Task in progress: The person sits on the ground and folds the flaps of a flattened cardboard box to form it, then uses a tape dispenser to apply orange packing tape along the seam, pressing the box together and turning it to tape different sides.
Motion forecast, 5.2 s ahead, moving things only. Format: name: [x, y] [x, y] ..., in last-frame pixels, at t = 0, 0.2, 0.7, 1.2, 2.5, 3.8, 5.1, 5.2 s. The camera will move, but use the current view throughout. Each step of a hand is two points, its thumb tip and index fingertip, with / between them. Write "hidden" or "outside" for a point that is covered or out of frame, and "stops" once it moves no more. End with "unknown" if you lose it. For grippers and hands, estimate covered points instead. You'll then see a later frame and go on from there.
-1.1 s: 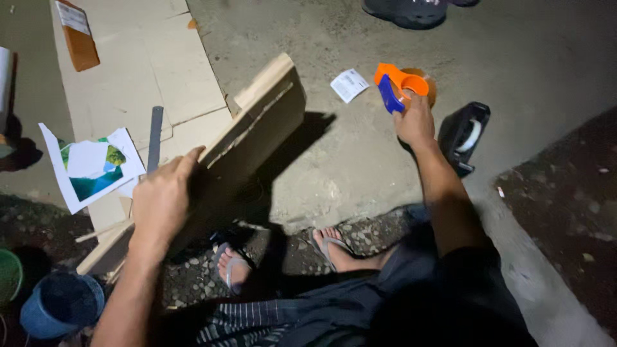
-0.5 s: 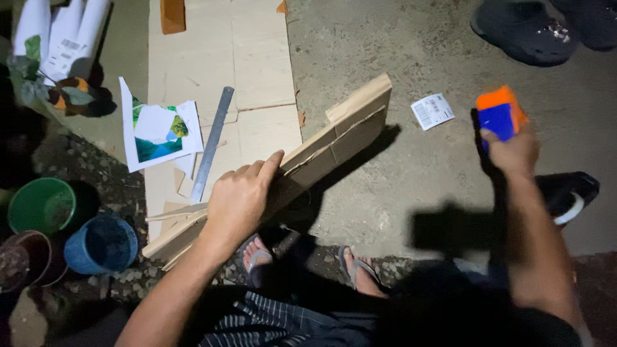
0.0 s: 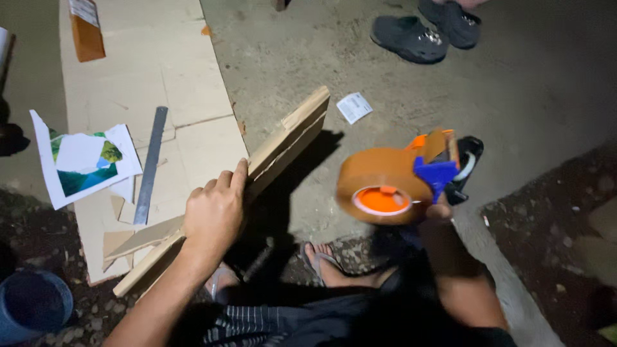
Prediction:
folded brown cardboard box: [241, 188] [248, 188] [243, 177] [243, 179] [250, 174] [245, 172] [233, 162] [223, 154]
orange and blue packing tape dispenser: [400, 178] [366, 194] [321, 185] [315, 185] [306, 182] [287, 190] [280, 185] [280, 192]
left hand: [231, 196]/[239, 160] [237, 192]/[243, 157] [251, 186]/[247, 142] [260, 192]/[269, 148] [262, 178]/[271, 148] [247, 158]/[254, 140] [249, 145]/[230, 146] [236, 139]/[216, 145]
right hand: [423, 231]/[406, 181] [422, 297]/[393, 241] [323, 215]/[325, 180] [310, 211]/[315, 188] [302, 204]/[301, 184] [280, 209]/[292, 181] [275, 208]/[287, 159] [276, 213]/[286, 164]

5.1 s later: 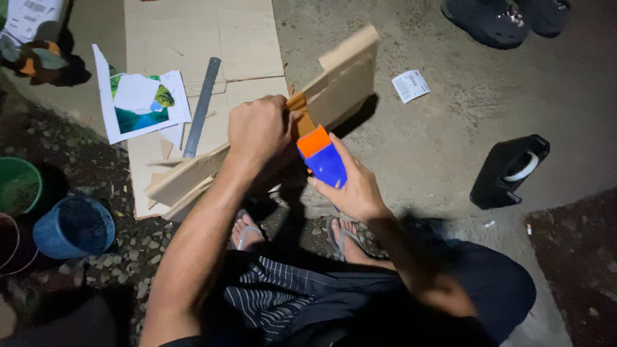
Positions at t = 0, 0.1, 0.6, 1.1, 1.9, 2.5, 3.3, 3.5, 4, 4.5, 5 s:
folded brown cardboard box: [280, 130] [271, 120] [283, 105] [270, 98] [306, 41] [315, 18] [321, 48] [337, 48] [338, 50] [349, 63] [335, 55]
orange and blue packing tape dispenser: [323, 161] [321, 168] [338, 152] [316, 135] [418, 128] [430, 124] stops
left hand: [299, 115]/[279, 113] [287, 106]/[266, 110] [283, 115]/[280, 108] [263, 98]/[255, 95] [222, 57]/[230, 49] [266, 73]/[264, 67] [290, 105]/[260, 74] [300, 112]/[272, 79] [303, 108]/[275, 74] [310, 135]/[301, 108] [306, 123]/[293, 100]
right hand: [314, 184]/[334, 136] [314, 189]/[332, 141] [316, 152]/[335, 118] [318, 159]/[330, 114] [394, 128]/[408, 105] [327, 95]/[351, 38] [384, 106]/[396, 64] [413, 78]/[422, 37] [400, 84]/[416, 44] [398, 81]/[403, 59] [378, 117]/[381, 95]

